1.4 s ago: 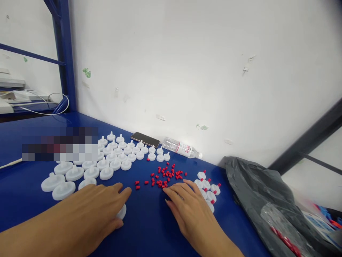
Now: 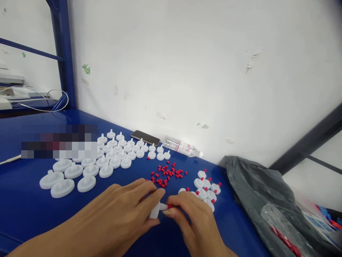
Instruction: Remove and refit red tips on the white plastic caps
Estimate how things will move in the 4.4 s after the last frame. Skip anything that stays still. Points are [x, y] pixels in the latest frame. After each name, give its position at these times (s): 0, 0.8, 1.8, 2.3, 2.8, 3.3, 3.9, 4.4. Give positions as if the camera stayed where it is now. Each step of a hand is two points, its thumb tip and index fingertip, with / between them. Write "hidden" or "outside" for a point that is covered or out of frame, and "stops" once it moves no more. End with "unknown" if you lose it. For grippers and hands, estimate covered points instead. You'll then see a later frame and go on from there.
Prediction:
white plastic nozzle cap: [156, 210] [157, 212] [190, 180] [193, 186] stops
white plastic nozzle cap: [166, 155] [166, 155] [166, 155] [166, 155] [163, 148] [135, 158] [137, 162] [137, 163]
small red tip: [169, 207] hidden hidden [198, 185] hidden hidden hidden hidden
left hand: [145, 211]/[162, 203] [142, 218]/[159, 219] [128, 171]/[136, 175] [126, 168]/[131, 178] [134, 161]/[140, 143] [140, 164]/[141, 150] [136, 166]/[142, 156] [137, 167]/[144, 157]
right hand: [170, 209]/[165, 212] [170, 210]/[167, 229] [194, 174]/[200, 189] [176, 147]/[183, 156] [165, 142]/[172, 154] [141, 152]/[155, 171] [185, 171]/[187, 167] unknown

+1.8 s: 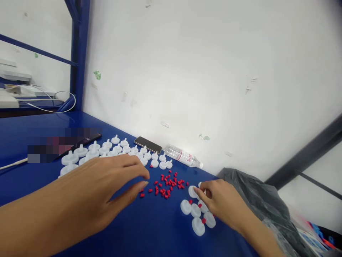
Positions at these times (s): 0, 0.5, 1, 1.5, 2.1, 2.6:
white plastic nozzle cap: [193, 191] [197, 198] stops
white plastic nozzle cap: [169, 164] [169, 164] [169, 158] [149, 169] [146, 172] [146, 173]
left hand: [142, 181]/[148, 185] [140, 178]/[142, 188] [145, 171]/[150, 152] [154, 175]/[150, 160] [147, 176]/[150, 165] [148, 177]/[152, 166]
right hand: [197, 186]/[203, 201] [180, 157]/[186, 166] [172, 152]/[177, 165] [157, 164]/[169, 183] [187, 181]/[189, 177] unknown

